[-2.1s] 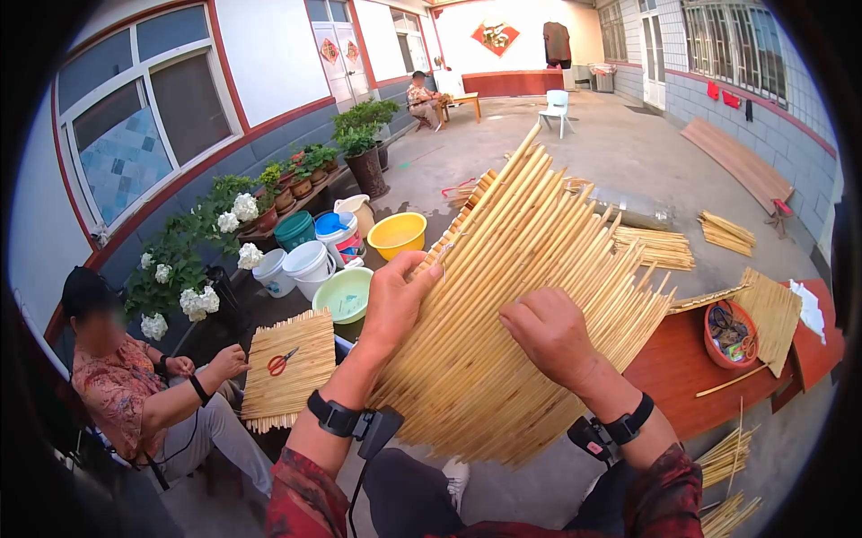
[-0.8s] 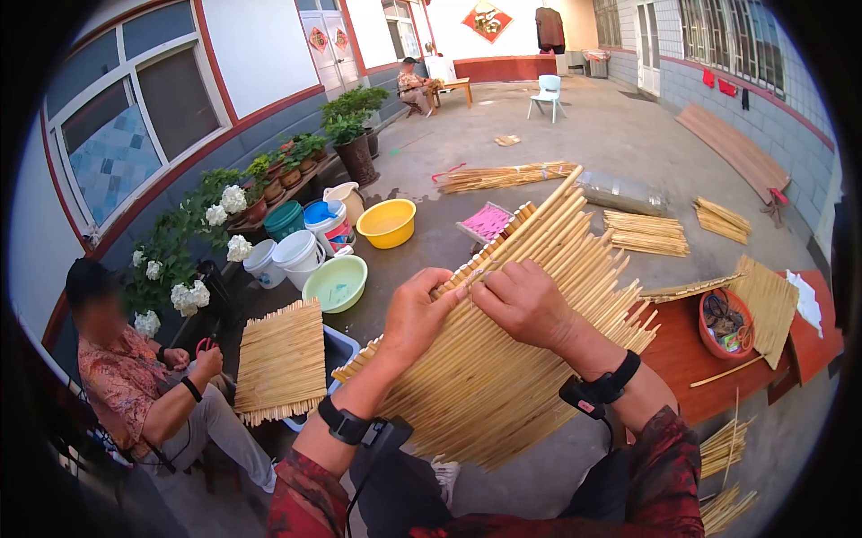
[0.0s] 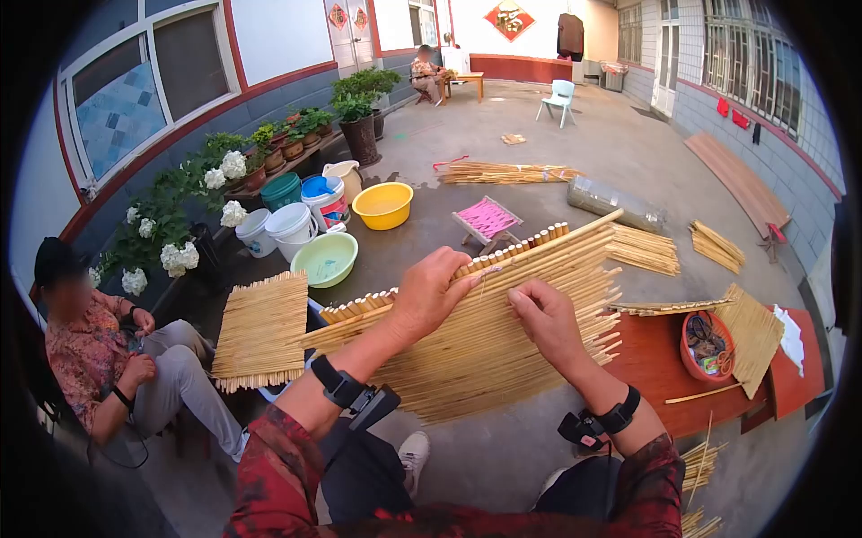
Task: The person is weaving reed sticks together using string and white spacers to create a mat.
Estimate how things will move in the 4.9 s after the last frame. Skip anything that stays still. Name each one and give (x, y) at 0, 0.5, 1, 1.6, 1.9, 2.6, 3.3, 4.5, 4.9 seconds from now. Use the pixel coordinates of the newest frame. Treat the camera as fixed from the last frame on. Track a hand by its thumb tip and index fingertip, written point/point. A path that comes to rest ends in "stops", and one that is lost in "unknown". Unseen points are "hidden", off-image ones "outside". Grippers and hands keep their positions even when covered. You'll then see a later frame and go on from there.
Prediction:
woven reed mat: (478, 327) (468, 335) (479, 340) (475, 317) (477, 316) (447, 311) (463, 356) (497, 388) (488, 394)
white string with needle: (490, 276) (488, 324) (503, 328) (489, 321) (528, 278) (574, 336) (498, 348) (506, 354) (497, 347)
left hand: (472, 281)/(464, 264) (475, 324)/(474, 308) (489, 329)/(493, 311) (470, 297)/(471, 282) (473, 300)/(473, 283) (444, 307)/(440, 289) (481, 372)/(485, 351) (504, 317)/(504, 329) (488, 298)/(489, 312)
right hand: (505, 291)/(506, 304) (490, 320)/(488, 333) (500, 326)/(501, 338) (529, 354)/(533, 354) (556, 272)/(552, 275) (710, 335)/(711, 343) (525, 342)/(520, 371) (543, 409)/(532, 428) (536, 415)/(528, 432)

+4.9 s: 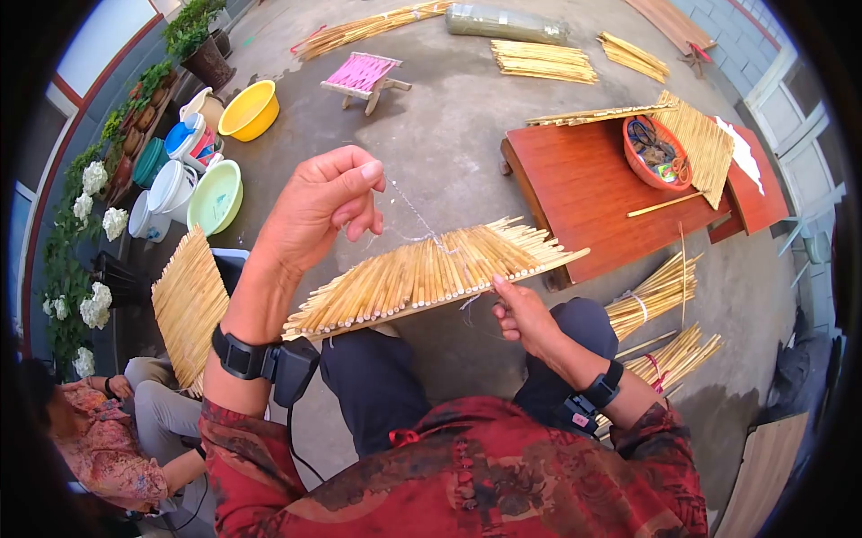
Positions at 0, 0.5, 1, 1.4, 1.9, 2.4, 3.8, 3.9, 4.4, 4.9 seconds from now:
woven reed mat: (424, 276) (424, 285) (424, 285) (424, 285) (436, 297) (428, 293) (414, 284) (409, 273) (416, 215) (418, 197)
white string with needle: (411, 213) (368, 222) (410, 230) (517, 377) (535, 360) (484, 346) (584, 331) (584, 302) (522, 304) (550, 269)
left hand: (363, 157)/(374, 175) (325, 117)/(345, 47) (371, 138)/(371, 93) (414, 216)/(434, 194) (441, 274)/(458, 255) (445, 282)/(459, 254) (446, 310)/(453, 290) (443, 298)/(447, 278) (438, 215)/(433, 198) (429, 187)/(423, 166)
right hand: (494, 275)/(493, 297) (462, 320)/(455, 324) (481, 361)/(485, 360) (602, 436)/(602, 435) (623, 348)/(620, 332) (488, 365)/(497, 366) (711, 331)/(684, 341) (728, 309)/(702, 319) (595, 333)/(574, 359) (624, 260)/(600, 277)

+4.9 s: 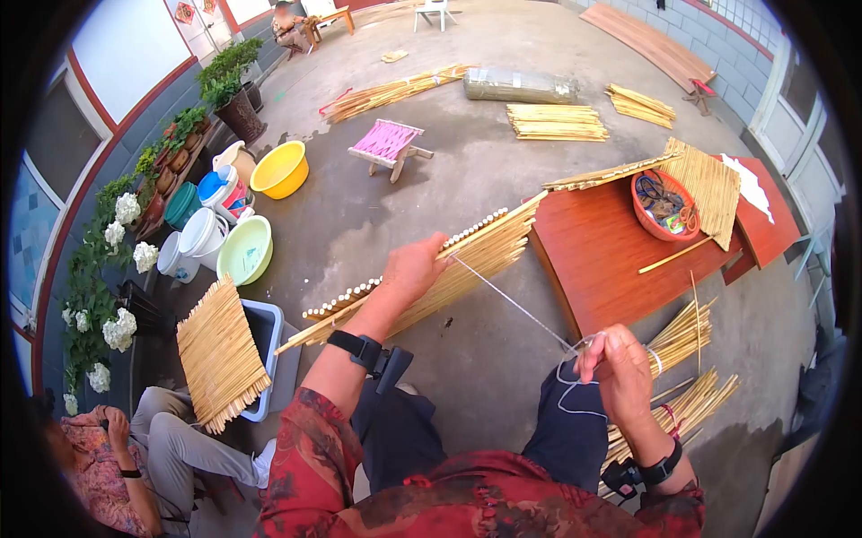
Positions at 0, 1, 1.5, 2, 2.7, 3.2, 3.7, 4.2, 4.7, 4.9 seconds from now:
woven reed mat: (438, 273) (422, 279) stops
white string with needle: (552, 336) (429, 275) (403, 256) (398, 254) (402, 255) (405, 250) stops
left hand: (448, 263)/(443, 244) (388, 254)/(385, 235) (382, 262)/(381, 239) (382, 263)/(380, 241) (385, 266)/(381, 240) stops
right hand: (619, 323)/(598, 340) (443, 256)/(436, 255) (411, 256)/(412, 254) (404, 255)/(404, 260) (410, 259)/(415, 258) (417, 256)/(420, 255) stops

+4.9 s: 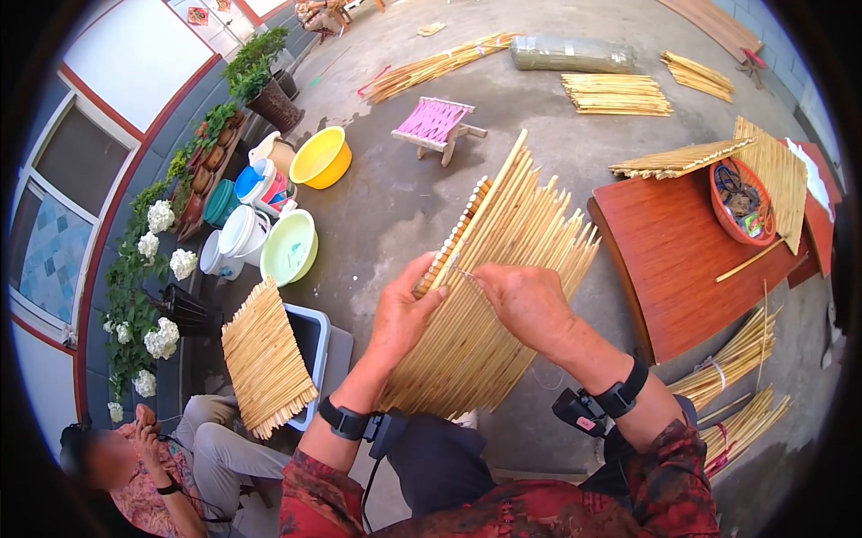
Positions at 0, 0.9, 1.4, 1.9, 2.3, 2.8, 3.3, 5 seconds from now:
woven reed mat: (478, 299) (502, 312) (521, 338) (526, 334) (515, 332) (487, 375) (498, 393) (501, 391)
white string with needle: (465, 272) (504, 296) (542, 332) (549, 333) (538, 323) (518, 385) (529, 400) (534, 396)
left hand: (442, 291)/(435, 257) (473, 316)/(472, 275) (501, 341)/(507, 300) (505, 341)/(514, 299) (490, 329)/(501, 285) (480, 384)/(496, 358) (497, 399)/(510, 375) (507, 400)/(514, 382)
right hand: (479, 281)/(485, 282) (533, 314)/(533, 313) (560, 343)/(562, 334) (568, 343)/(565, 341) (559, 333)/(555, 331) (533, 398)/(528, 395) (540, 418)/(535, 408) (546, 406)/(544, 401)

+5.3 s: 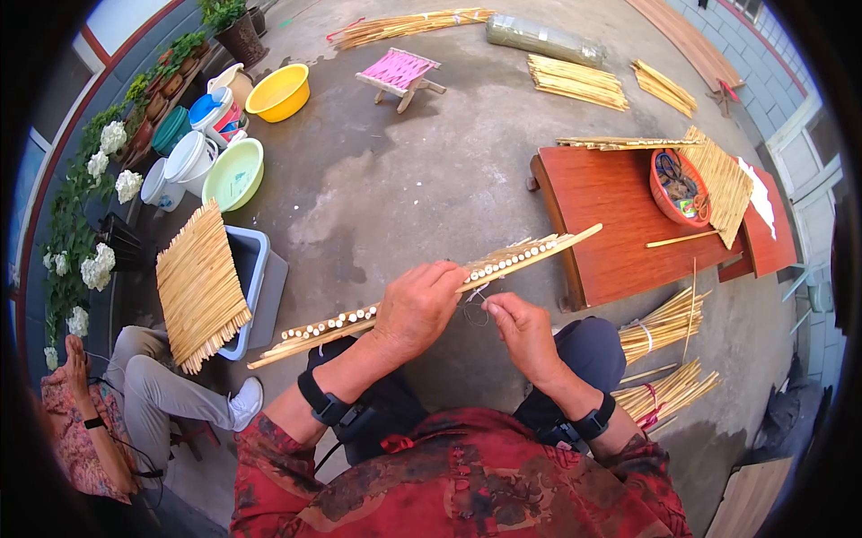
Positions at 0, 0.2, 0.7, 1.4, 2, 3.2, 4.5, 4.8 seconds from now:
woven reed mat: (451, 282) (449, 282) (449, 283) (451, 280) (452, 279) (446, 305) (404, 290) (414, 300)
white string with needle: (478, 297) (475, 297) (471, 298) (470, 297) (471, 295) (484, 373) (486, 300) (485, 315)
left hand: (454, 295)/(465, 274) (452, 294)/(462, 273) (450, 295)/(460, 273) (448, 293)/(458, 273) (447, 294)/(458, 272) (458, 373)/(467, 350) (461, 305)/(471, 280) (461, 310)/(469, 288)
right hand: (489, 309)/(486, 306) (486, 307)/(484, 306) (481, 304)/(476, 303) (480, 302)/(476, 301) (479, 300)/(474, 301) (488, 382)/(481, 377) (489, 315)/(481, 314) (490, 318)/(482, 317)

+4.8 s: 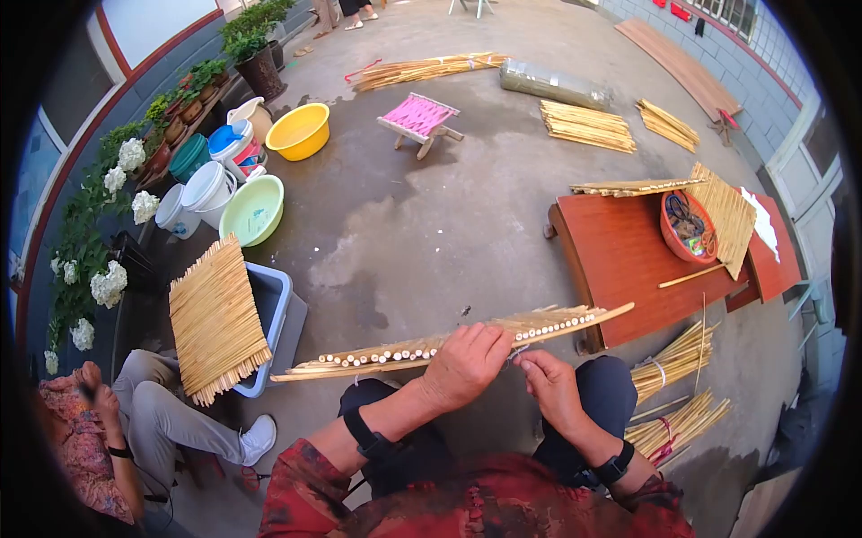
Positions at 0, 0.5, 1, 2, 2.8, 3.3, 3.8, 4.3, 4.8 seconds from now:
woven reed mat: (451, 343) (471, 327) (472, 329) (460, 349) (465, 342) (467, 339) (467, 347) (462, 350) (448, 359)
white string with needle: (516, 355) (510, 346) (514, 351) (525, 401) (519, 367) (523, 359) (527, 366) (531, 364) (525, 378)
left hand: (496, 351)/(505, 330) (491, 341)/(502, 323) (494, 346)/(505, 328) (484, 404)/(496, 378) (497, 366)/(504, 348) (500, 359)/(508, 343) (506, 366)/(513, 348) (510, 366)/(514, 350) (485, 367)/(497, 351)
right hand: (521, 358)/(512, 356) (517, 354)/(508, 352) (513, 349)/(504, 351) (528, 399)/(517, 401) (520, 365)/(516, 367) (521, 357)/(517, 359) (530, 340)/(517, 355) (532, 329)/(519, 344) (544, 369)/(544, 365)

